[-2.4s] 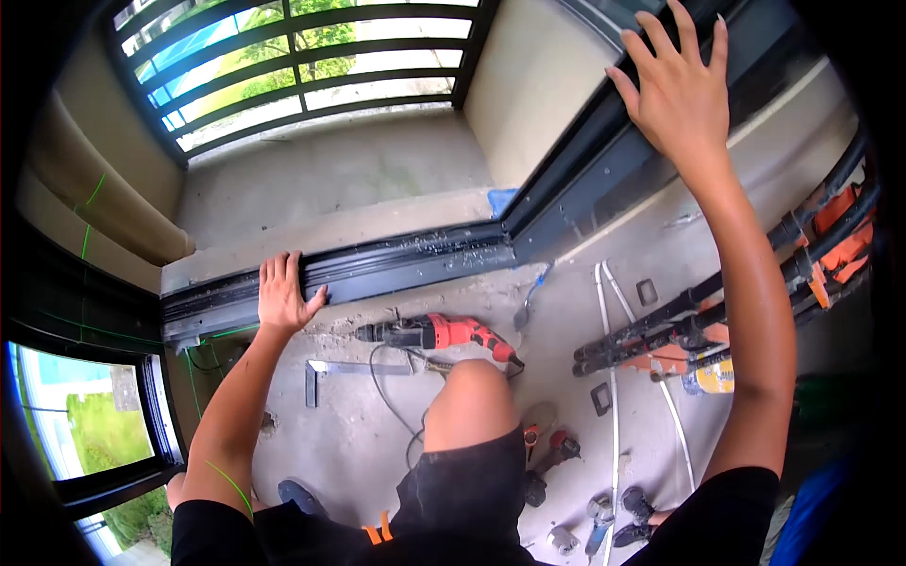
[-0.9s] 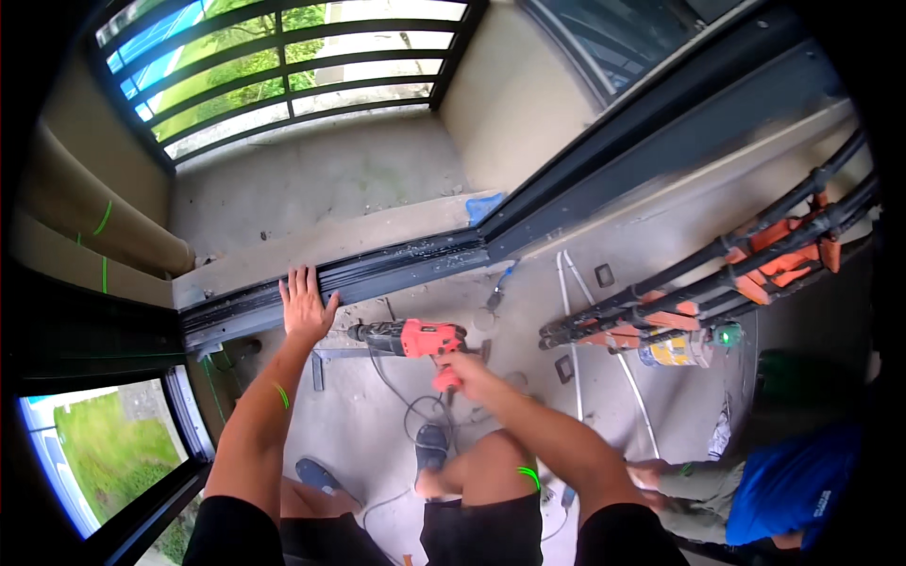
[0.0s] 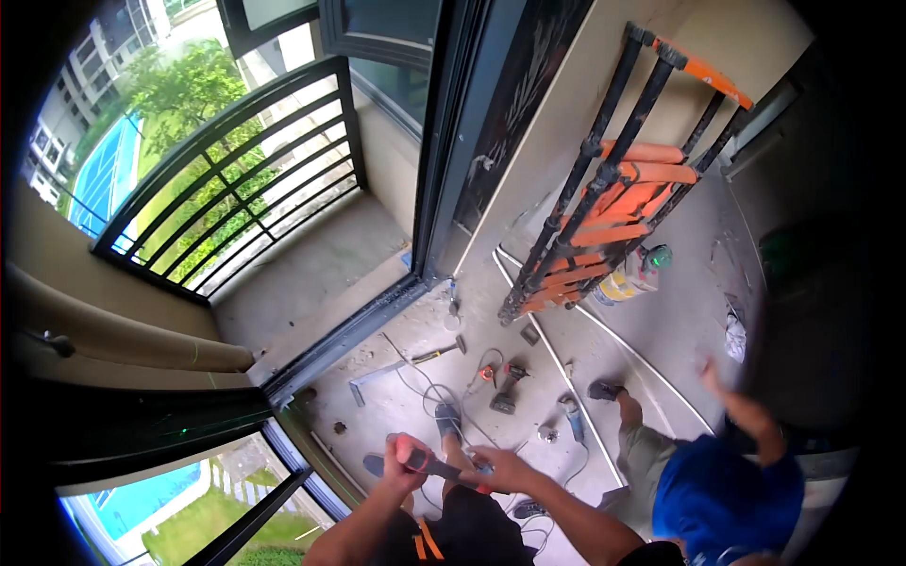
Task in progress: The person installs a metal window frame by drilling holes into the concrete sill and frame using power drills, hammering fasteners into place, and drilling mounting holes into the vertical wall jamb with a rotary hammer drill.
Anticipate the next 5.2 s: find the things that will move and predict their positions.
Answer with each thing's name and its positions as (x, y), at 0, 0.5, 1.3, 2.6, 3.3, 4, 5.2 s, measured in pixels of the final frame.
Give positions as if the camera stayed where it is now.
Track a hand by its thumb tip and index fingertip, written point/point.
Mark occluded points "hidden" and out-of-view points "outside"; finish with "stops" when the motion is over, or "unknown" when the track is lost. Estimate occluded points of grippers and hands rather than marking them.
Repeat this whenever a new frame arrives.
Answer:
red and black rotary hammer drill: (416, 457) (413, 454) (493, 355) (555, 340) (564, 353) (537, 340) (540, 342)
left hand: (395, 434)/(413, 442) (401, 429)/(424, 443) (315, 480)/(317, 481) outside (434, 436)/(425, 429) (437, 414)/(431, 409) (447, 412)/(439, 408)
right hand: (466, 477)/(471, 442) (440, 503)/(449, 485) (529, 355)/(527, 349) (576, 347)/(577, 346) (581, 359)/(586, 360) (561, 344)/(561, 343) (567, 346)/(565, 343)

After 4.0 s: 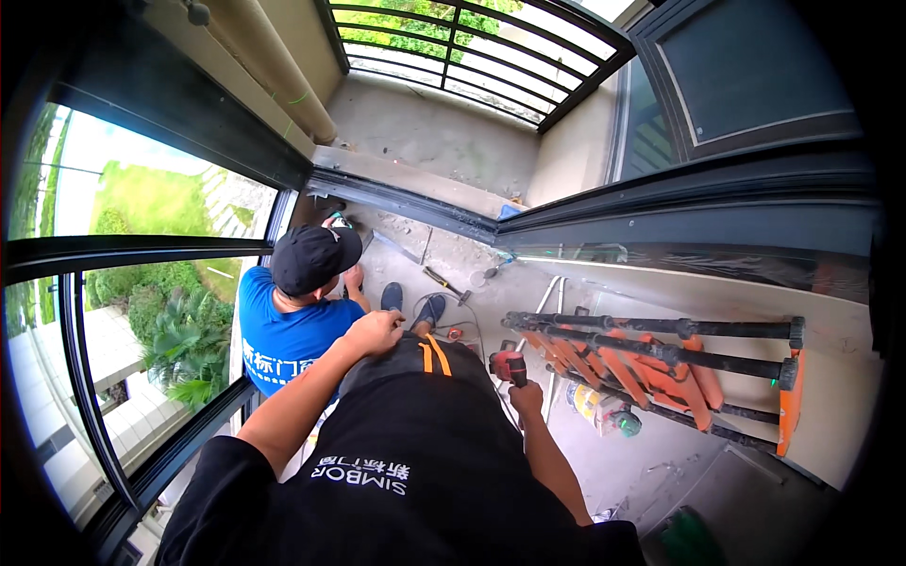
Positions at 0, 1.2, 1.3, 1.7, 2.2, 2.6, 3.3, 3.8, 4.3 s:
red and black rotary hammer drill: (507, 366) (507, 369) (508, 369) (508, 374) (505, 375) (507, 365) (512, 340) (531, 345) (540, 329)
left hand: (400, 331)/(400, 322) (406, 336)/(405, 326) (406, 335)/(405, 327) (409, 335)/(408, 325) (469, 321)/(468, 316) (497, 321)/(509, 339) (500, 302)/(523, 323) (526, 304)/(524, 323) (536, 289)/(546, 314)
right hand: (514, 388)/(515, 387) (515, 392)/(517, 389) (513, 391)/(516, 390) (515, 396)/(518, 395) (506, 392)/(513, 393) (515, 382)/(516, 368) (526, 398)/(533, 381) (533, 411)/(542, 399) (552, 387)/(556, 380)

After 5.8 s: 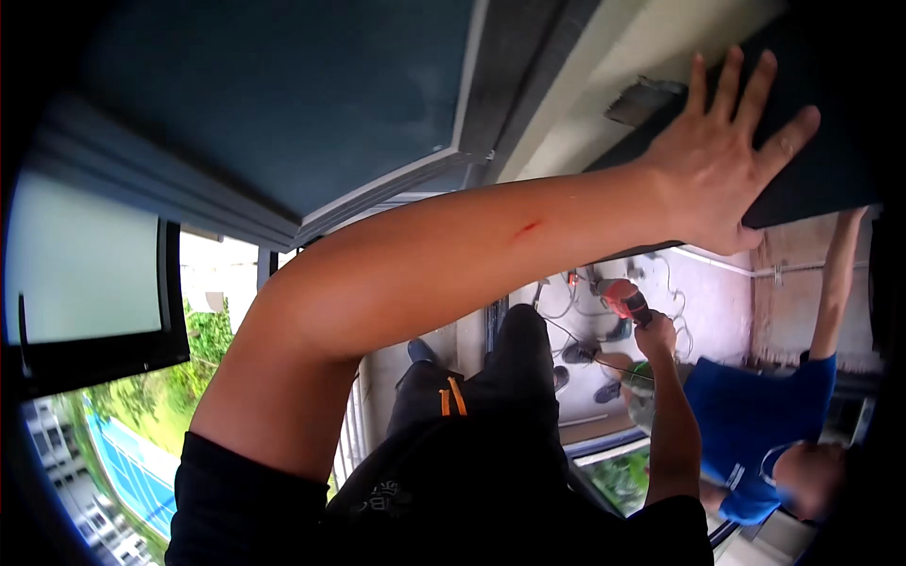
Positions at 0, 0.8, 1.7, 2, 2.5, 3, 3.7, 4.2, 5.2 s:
red and black rotary hammer drill: (620, 297) (602, 347) (682, 321) (754, 329) hidden hidden hidden hidden hidden
left hand: (767, 241)/(810, 120) (747, 236)/(788, 87) unknown
right hand: (638, 326)/(644, 318) (604, 379)/(602, 384) (700, 446)/(704, 437) (733, 459)/(741, 447) unknown

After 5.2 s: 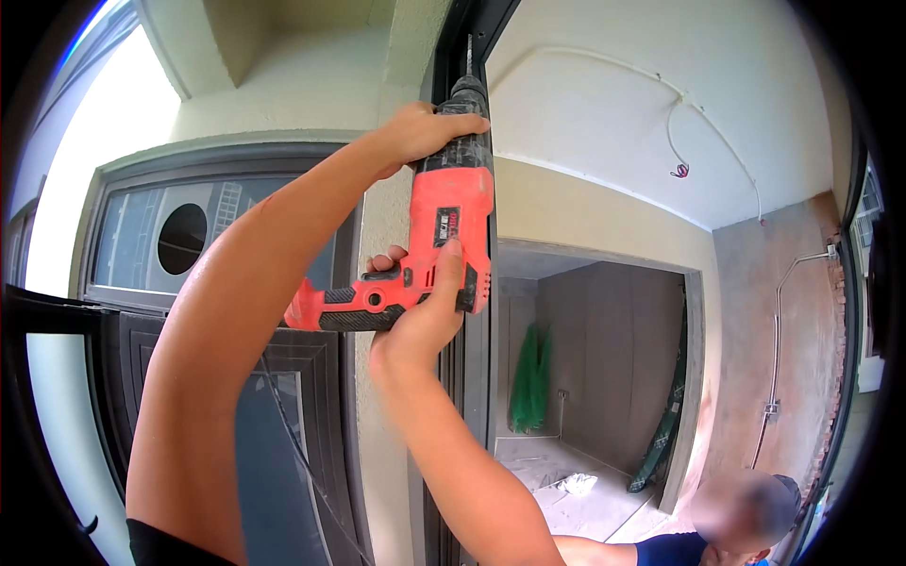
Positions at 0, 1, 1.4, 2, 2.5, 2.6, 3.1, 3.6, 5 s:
red and black rotary hammer drill: (452, 209) (477, 202) (514, 192) (510, 194) (508, 191) (506, 190) (513, 181) (514, 182) (515, 169)
left hand: (488, 129)/(452, 141) (507, 126)/(463, 136) (479, 133)/(445, 110) (443, 159)/(444, 120) (440, 331)/(440, 247) (440, 311)/(441, 247) (444, 303)/(442, 244) (451, 307)/(444, 250) (446, 301)/(442, 252)
right hand: (459, 246)/(428, 240) (492, 246)/(455, 245) (536, 226)/(500, 227) (532, 217)/(502, 222) (530, 213)/(506, 217) (529, 214)/(506, 217) (537, 204)/(511, 209) (538, 203)/(514, 210) (531, 196)/(514, 205)

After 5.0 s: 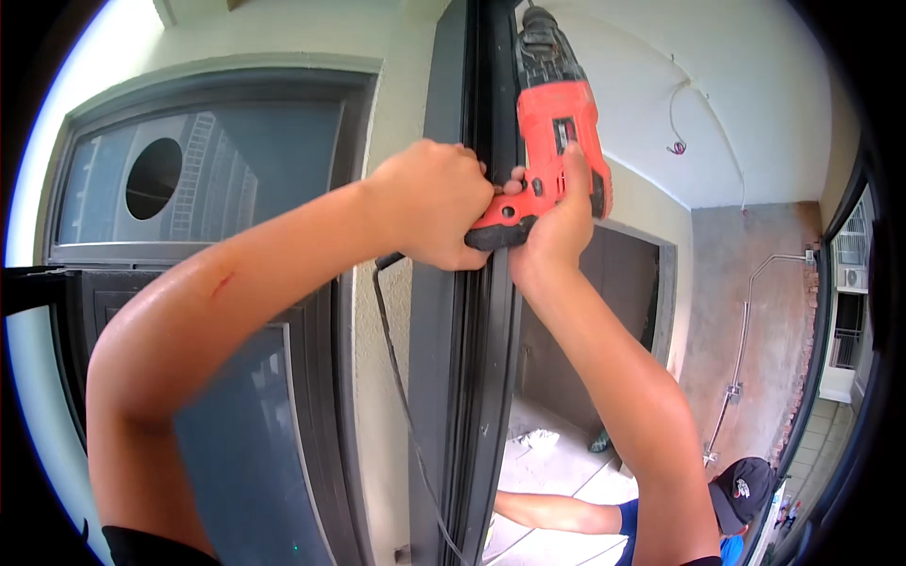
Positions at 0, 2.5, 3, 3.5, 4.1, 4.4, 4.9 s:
red and black rotary hammer drill: (558, 116) hidden hidden hidden hidden hidden (539, 99)

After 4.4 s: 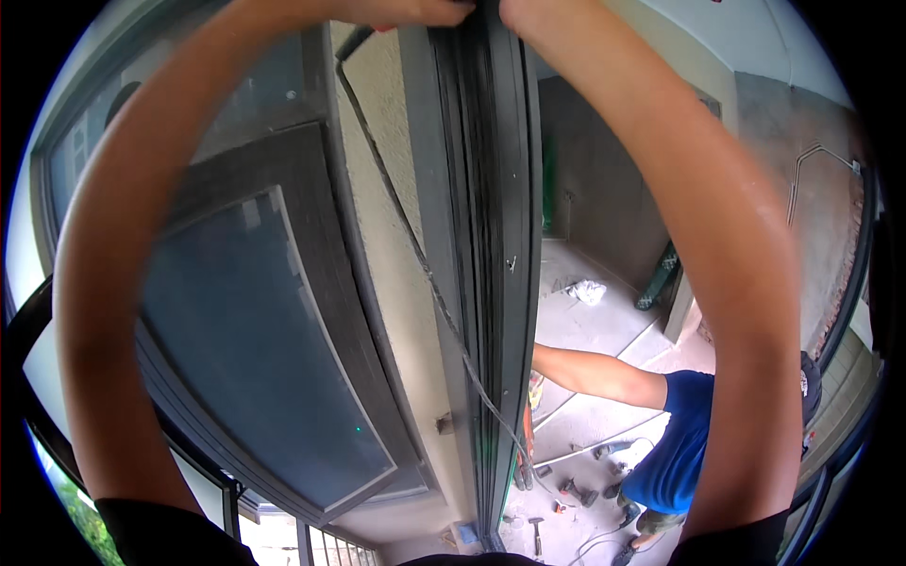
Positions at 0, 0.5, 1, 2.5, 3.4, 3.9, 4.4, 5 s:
left hand: (439, 5)/outside (421, 28)/outside (417, 27)/outside (414, 16)/outside (410, 15)/outside (415, 17)/outside (418, 20)/outside (423, 17)/outside

